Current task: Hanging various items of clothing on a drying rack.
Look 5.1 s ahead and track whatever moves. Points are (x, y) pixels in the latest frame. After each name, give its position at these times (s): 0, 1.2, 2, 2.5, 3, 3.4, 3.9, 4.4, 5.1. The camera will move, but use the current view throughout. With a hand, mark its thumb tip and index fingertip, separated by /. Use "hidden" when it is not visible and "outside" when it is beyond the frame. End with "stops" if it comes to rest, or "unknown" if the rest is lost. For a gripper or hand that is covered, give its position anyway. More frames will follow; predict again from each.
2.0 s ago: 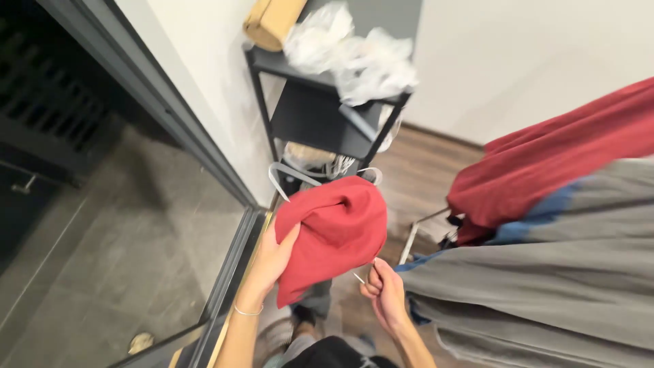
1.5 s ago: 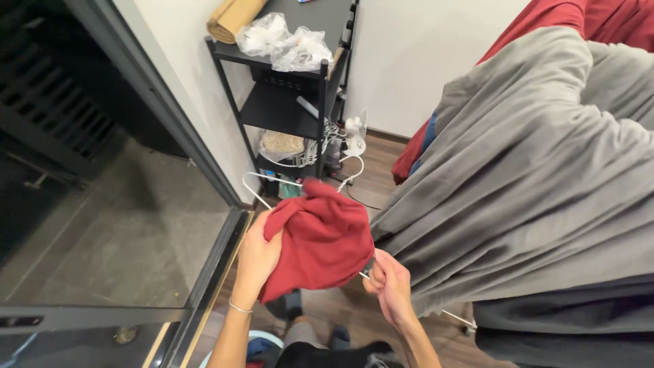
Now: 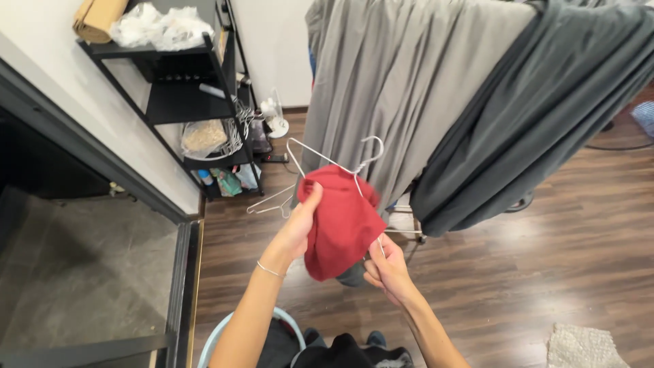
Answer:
white wire hanger: (345, 182) (385, 163) (390, 183) (414, 179) (418, 161) (438, 155) (459, 108) (486, 78) (352, 57)
red and grey cloth: (340, 220) (369, 219) (379, 242) (391, 245) (389, 226) (395, 220) (402, 205) (388, 176) (337, 147)
left hand: (310, 182)/(335, 183) (322, 172)/(321, 158) (324, 179)/(320, 169) (309, 172)/(298, 163) (318, 177)/(319, 177) (321, 165)/(309, 170) (302, 166)/(311, 160) (275, 144)/(271, 134) (334, 198)/(331, 195)
right hand: (374, 239)/(364, 234) (426, 216)/(423, 215) (453, 218)/(438, 214) (477, 216)/(463, 211) (469, 191)/(465, 189) (496, 174)/(493, 178) (532, 134)/(524, 141) (547, 132)/(532, 144) (394, 118)/(380, 126)

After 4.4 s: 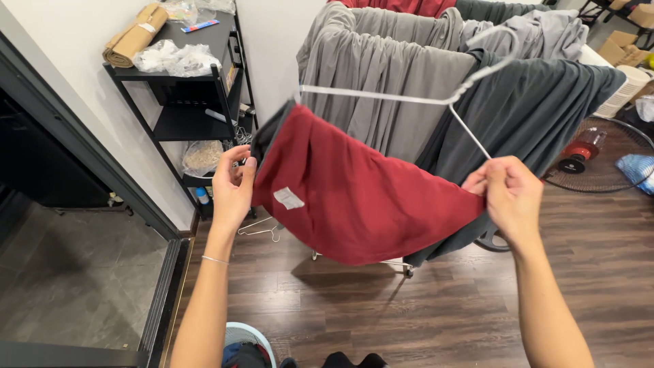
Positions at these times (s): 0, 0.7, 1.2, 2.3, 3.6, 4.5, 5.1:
white wire hanger: (439, 112) (319, 90) (293, 100) (299, 101) (272, 232) (276, 297) (296, 288)
red and grey cloth: (358, 196) (307, 166) (265, 174) (299, 181) (267, 274) (246, 318) (264, 315)
red and grey cloth: outside outside outside outside outside outside (236, 363)
left hand: (256, 161)/(254, 153) (305, 212)/(302, 210) (303, 214)/(283, 190) (326, 264)/(323, 262) (317, 331)/(313, 326) outside outside
right hand: (492, 160)/(482, 171) (354, 141)/(343, 148) (315, 137)/(303, 142) (318, 141)/(311, 149) (324, 272)/(317, 276) (283, 335)/(287, 337) (303, 330)/(307, 338)

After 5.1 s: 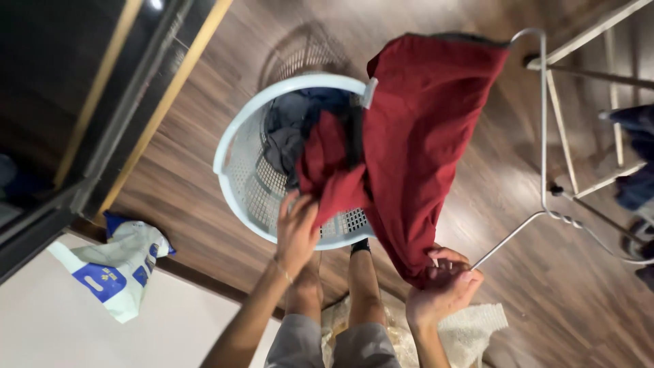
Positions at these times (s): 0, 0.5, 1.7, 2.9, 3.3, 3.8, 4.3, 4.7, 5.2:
white wire hanger: (536, 208) outside hidden hidden hidden hidden hidden hidden hidden
red and grey cloth: (421, 143) (518, 298) hidden hidden hidden hidden hidden hidden hidden
red and grey cloth: (332, 169) outside hidden hidden hidden hidden hidden hidden hidden
left hand: (316, 224)/(318, 203) outside unknown
right hand: (475, 279)/(457, 276) (549, 367)/outside unknown

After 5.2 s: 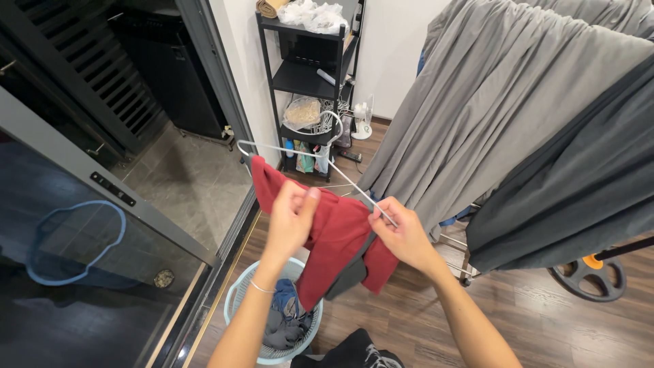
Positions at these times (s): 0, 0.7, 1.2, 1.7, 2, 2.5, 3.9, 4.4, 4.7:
white wire hanger: (325, 168) (367, 158) (370, 169) (361, 175) (382, 215) (502, 271) outside outside outside
red and grey cloth: (329, 237) (327, 218) (337, 232) (325, 217) (348, 237) (476, 313) outside outside outside
left hand: (315, 193)/(307, 201) (248, 159)/(239, 143) (274, 173)/(270, 171) (247, 172)/(244, 176) (281, 182)/(276, 186) (436, 208)/(431, 210) outside outside outside
right hand: (373, 219)/(376, 218) (428, 205)/(427, 205) (430, 195)/(429, 184) (432, 211)/(438, 173) (444, 253)/(447, 229) (602, 355)/(587, 356) outside outside outside

